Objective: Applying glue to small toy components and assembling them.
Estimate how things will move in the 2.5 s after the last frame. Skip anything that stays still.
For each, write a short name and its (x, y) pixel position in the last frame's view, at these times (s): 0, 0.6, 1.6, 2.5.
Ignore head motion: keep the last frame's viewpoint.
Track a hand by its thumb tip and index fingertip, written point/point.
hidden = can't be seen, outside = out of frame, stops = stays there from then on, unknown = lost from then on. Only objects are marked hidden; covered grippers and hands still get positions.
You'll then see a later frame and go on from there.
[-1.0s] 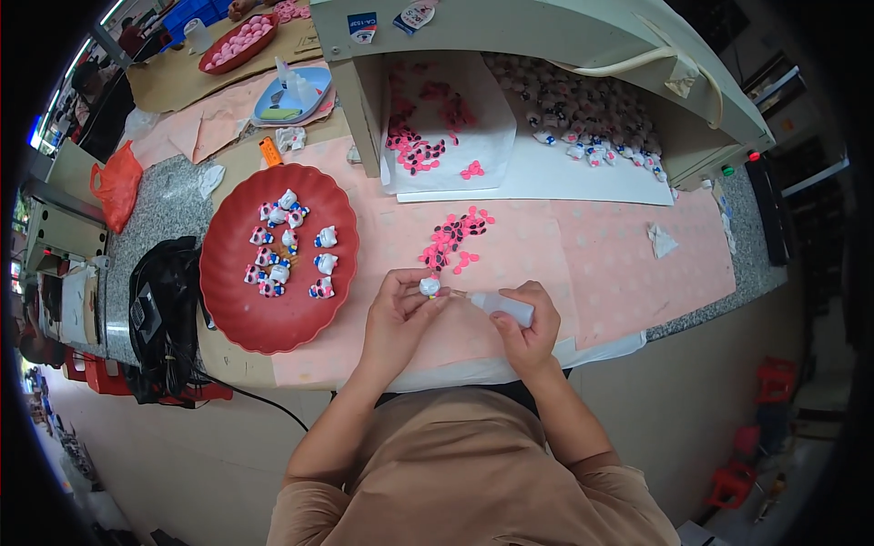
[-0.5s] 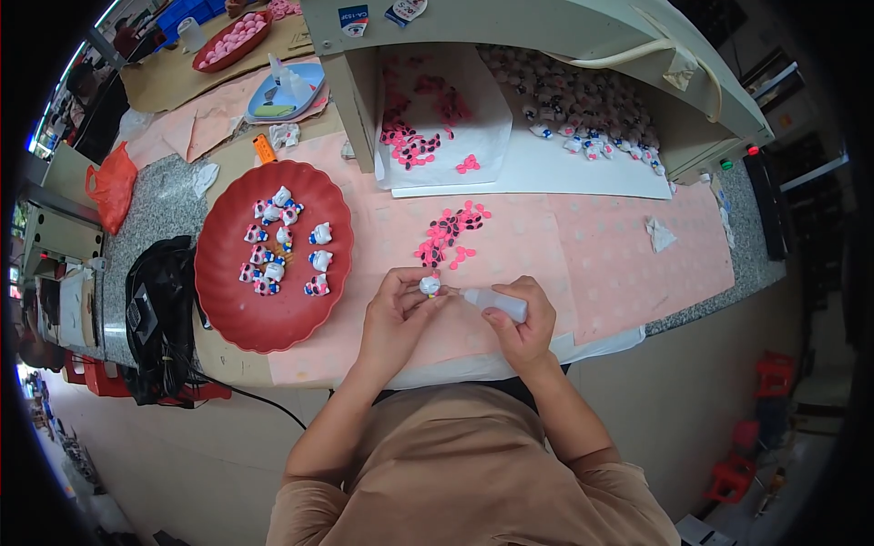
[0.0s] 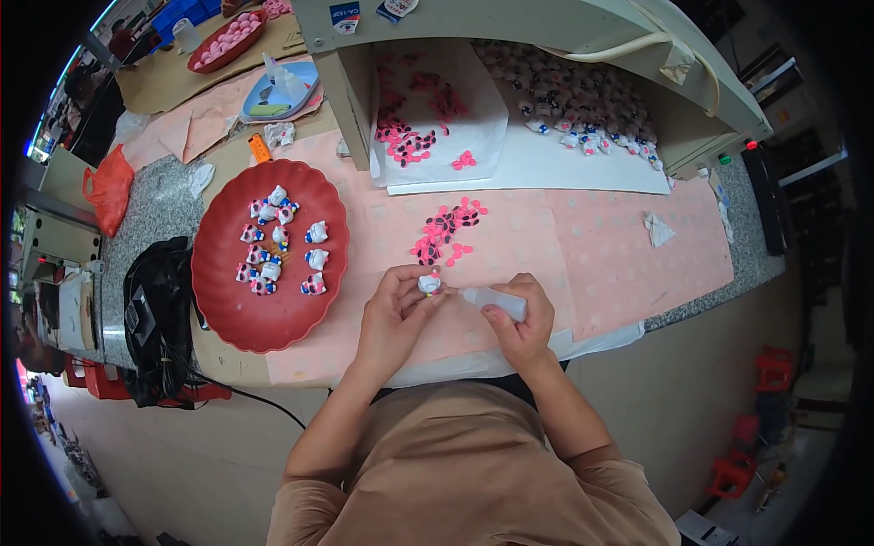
small white toy cat figure: (430, 283) (427, 284) (396, 277) (410, 279)
translucent glue bottle: (493, 302) (493, 301) (497, 268) (489, 251)
left hand: (437, 298)/(426, 272) (436, 299)/(424, 274) (405, 293)/(395, 264) (413, 295)/(408, 258)
right hand: (476, 309)/(496, 289) (475, 309)/(496, 289) (478, 261)/(486, 245) (474, 266)/(476, 251)

